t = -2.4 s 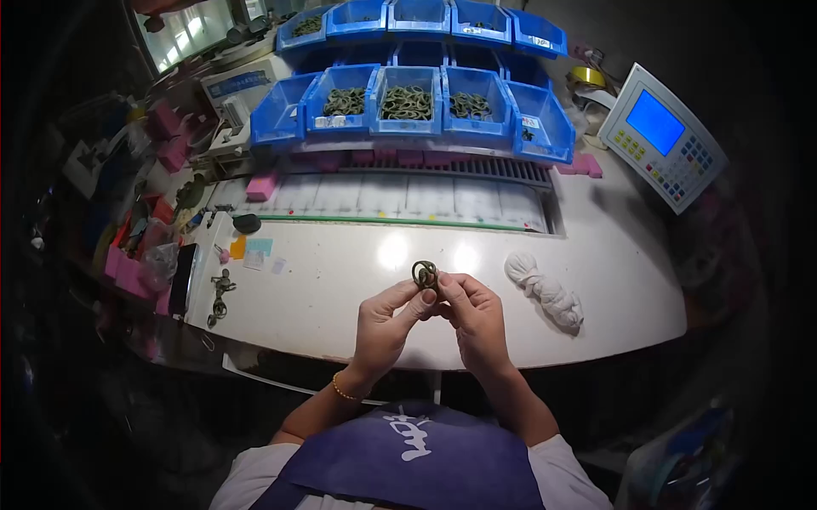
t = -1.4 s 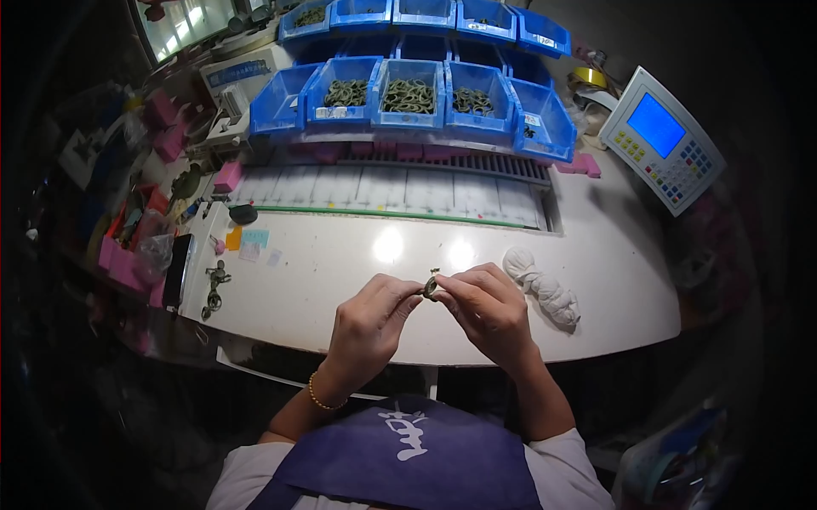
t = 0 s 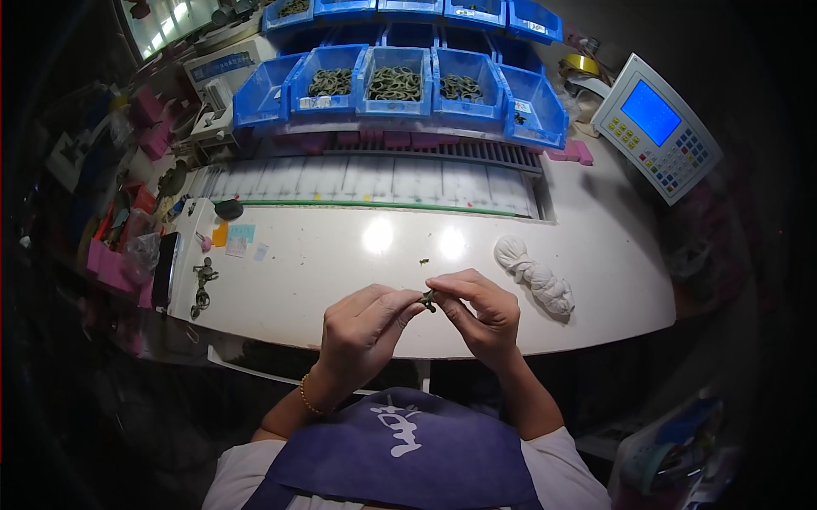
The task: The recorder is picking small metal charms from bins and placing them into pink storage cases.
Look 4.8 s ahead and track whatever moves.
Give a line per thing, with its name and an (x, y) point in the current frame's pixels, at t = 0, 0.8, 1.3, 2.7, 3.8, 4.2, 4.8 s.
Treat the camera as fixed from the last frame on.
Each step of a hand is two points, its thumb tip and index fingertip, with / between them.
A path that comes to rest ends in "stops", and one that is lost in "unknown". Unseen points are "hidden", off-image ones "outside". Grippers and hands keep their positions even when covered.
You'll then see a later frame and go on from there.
left hand: (414, 305)/(416, 292) (414, 313)/(417, 300) (420, 317)/(422, 305) (412, 314)/(414, 301) (414, 311)/(412, 301) (420, 325)/(420, 313) (410, 319)/(398, 298)
right hand: (440, 300)/(433, 281) (438, 305)/(438, 282) (442, 305)/(439, 286) (441, 303)/(436, 285) (439, 298)/(444, 292) (442, 300)/(435, 309) (435, 315)/(443, 309)

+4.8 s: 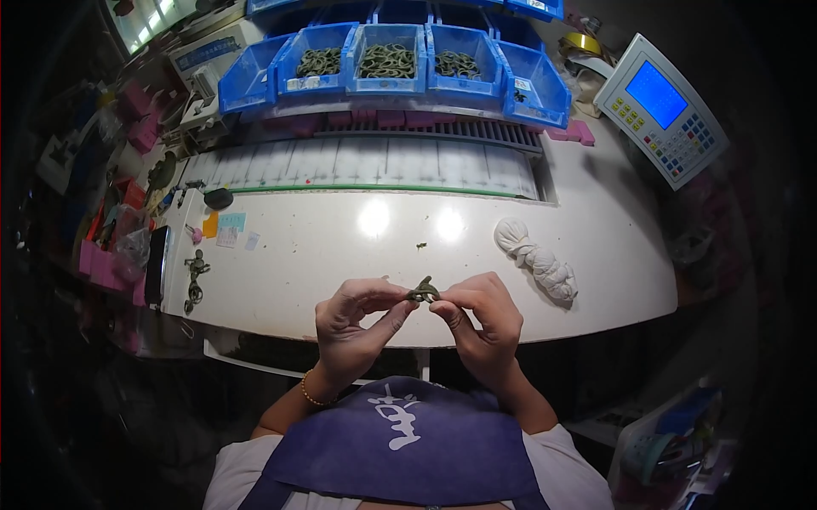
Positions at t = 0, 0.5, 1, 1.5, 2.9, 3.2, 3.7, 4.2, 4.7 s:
dark green ring-shaped charm: (424, 292) (424, 291) (424, 304) (424, 306) (428, 291) (429, 287) (461, 268) (487, 250) (442, 292)
left hand: (406, 309)/(394, 287) (409, 308)/(389, 278) (418, 318)/(425, 293) (417, 322)/(418, 288) (416, 310)/(417, 289) (418, 309)/(419, 286) (403, 297)/(406, 290) (411, 299)/(411, 293) (433, 295)/(441, 279)
right hand: (433, 304)/(441, 298) (433, 308)/(443, 293) (443, 311)/(440, 298) (440, 310)/(435, 305) (440, 306)/(433, 302) (444, 298)/(431, 296) (464, 282)/(462, 281) (499, 260)/(490, 259) (455, 290)/(457, 283)

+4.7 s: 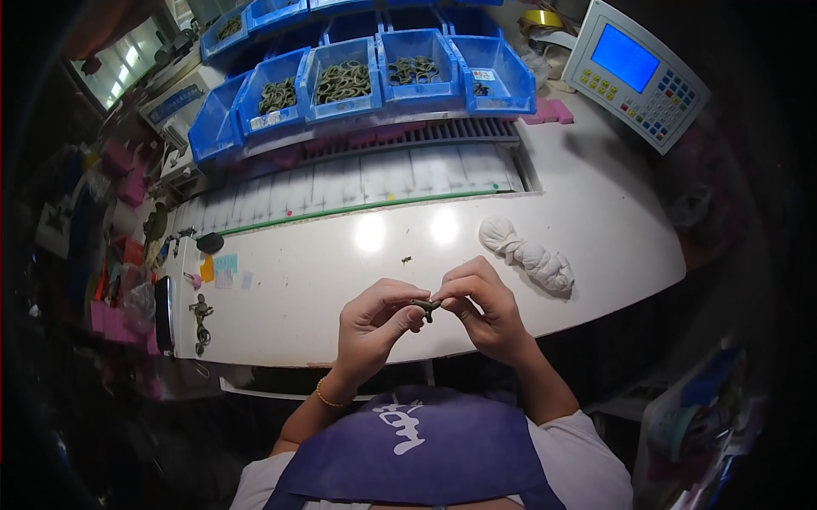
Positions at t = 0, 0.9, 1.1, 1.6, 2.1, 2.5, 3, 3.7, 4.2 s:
dark green ring-shaped charm: (426, 307) (426, 316) (425, 319) (422, 327) (423, 327) (419, 309) (396, 273) hidden hidden
white cloth bundle: (527, 256) (527, 256) (527, 256) (527, 256) (527, 256) (527, 256) (578, 236) (620, 219) (610, 213)
left hand: (417, 312)/(424, 295) (425, 325)/(426, 305) (435, 338)/(430, 316) (431, 343)/(425, 330) (432, 343)/(426, 331) (408, 310)/(414, 307) (382, 273)/(384, 273) (388, 197)/(380, 180) (314, 156)/(296, 140)
right hand: (440, 304)/(439, 297) (437, 308)/(432, 299) (436, 311)/(430, 303) (434, 317)/(428, 311) (434, 318)/(429, 314) (460, 283)/(463, 267) (561, 244)/(554, 230) (602, 218)/(598, 212) (581, 219)/(580, 216)

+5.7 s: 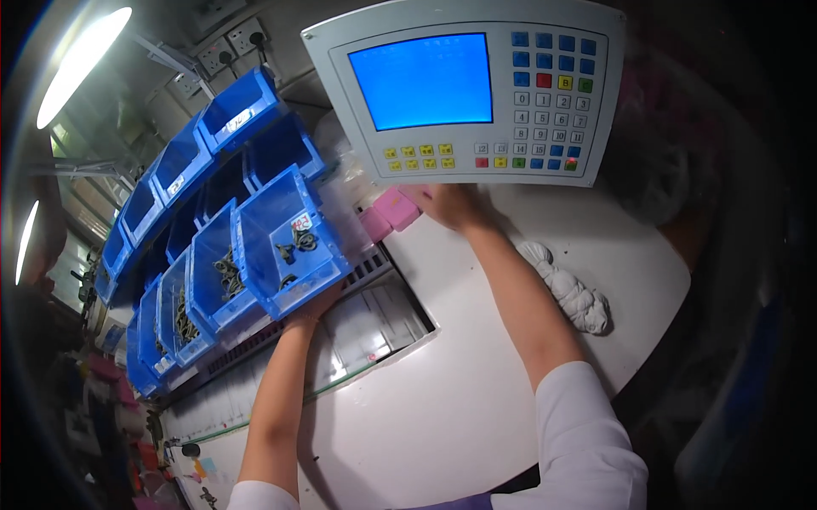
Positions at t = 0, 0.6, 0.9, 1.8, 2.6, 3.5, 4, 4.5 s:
pink case with yellow interior: (398, 208) (408, 217) (411, 216) (362, 439) (347, 447) (347, 447) (346, 429) (350, 421)
large pink case: hidden hidden hidden (325, 415) (310, 456) (315, 447) (301, 439) (289, 450)
small pink case: hidden hidden hidden (349, 422) (337, 446) (337, 437) (329, 436) (319, 454)
tiny green scrap: (322, 449) (322, 449) (322, 449) (322, 449) (322, 449) (322, 449) (303, 464) hidden
left hand: (348, 276)/(330, 258) (397, 245)/(378, 224) (390, 250)/(368, 230) (384, 461)/(339, 408) (377, 462)/(328, 427) outside (287, 464)/(260, 442) (278, 480)/(251, 460)
right hand: (415, 193)/(417, 170) (417, 245)/(406, 193) (421, 245)/(406, 199) (364, 454)/(346, 401) (400, 219)/(408, 191) (405, 444)/(396, 408) (322, 453)/(299, 440) (355, 494)/(349, 460)

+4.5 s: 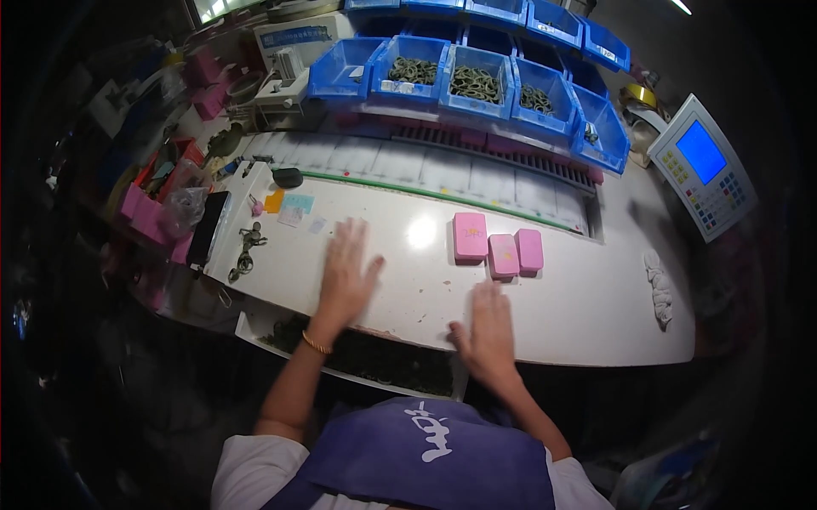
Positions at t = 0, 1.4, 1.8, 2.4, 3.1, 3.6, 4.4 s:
pink case with yellow interior: (530, 251) (536, 290) (456, 306) (473, 313) (461, 309) (455, 312) (455, 315)
left hand: (384, 265)/(363, 229) (422, 306)/(411, 273) (465, 326)/(458, 291) (469, 327)/(473, 297) (441, 325)/(459, 292) (454, 328)/(452, 299) (448, 335)/(449, 289)
right hand: (453, 322)/(482, 286) (520, 305)/(553, 262) (467, 339)/(484, 287) (475, 320)/(476, 287) (468, 325)/(472, 294) (455, 333)/(462, 288) (470, 314)/(466, 282)

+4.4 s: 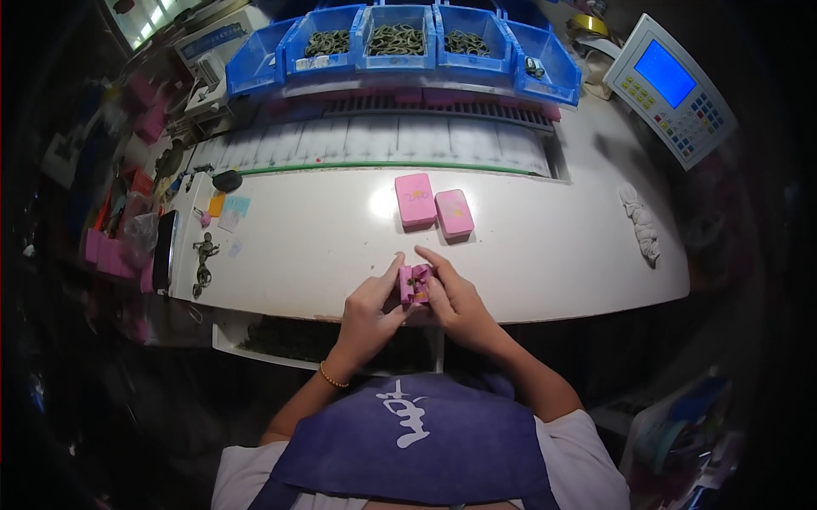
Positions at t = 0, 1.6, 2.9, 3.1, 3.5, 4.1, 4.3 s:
pink case with yellow interior: (415, 284) (410, 267) (426, 272) (422, 274) (396, 275) (389, 263) (387, 264)
dark green ring-shaped charm: (415, 283) hidden (489, 238) (509, 219) (488, 215) stops
left hand: (414, 306)/(405, 257) (385, 269)/(382, 252) (430, 274)/(416, 252) (437, 279)/(424, 258) (372, 253)/(369, 245) (406, 309)/(360, 225) (406, 307)/(353, 223)
right hand: (430, 282)/(421, 248) (444, 269)/(439, 250) (499, 246)/(500, 252) (519, 239)/(528, 240) (422, 312)/(420, 289) (422, 308)/(419, 275) (594, 222)/(599, 193)

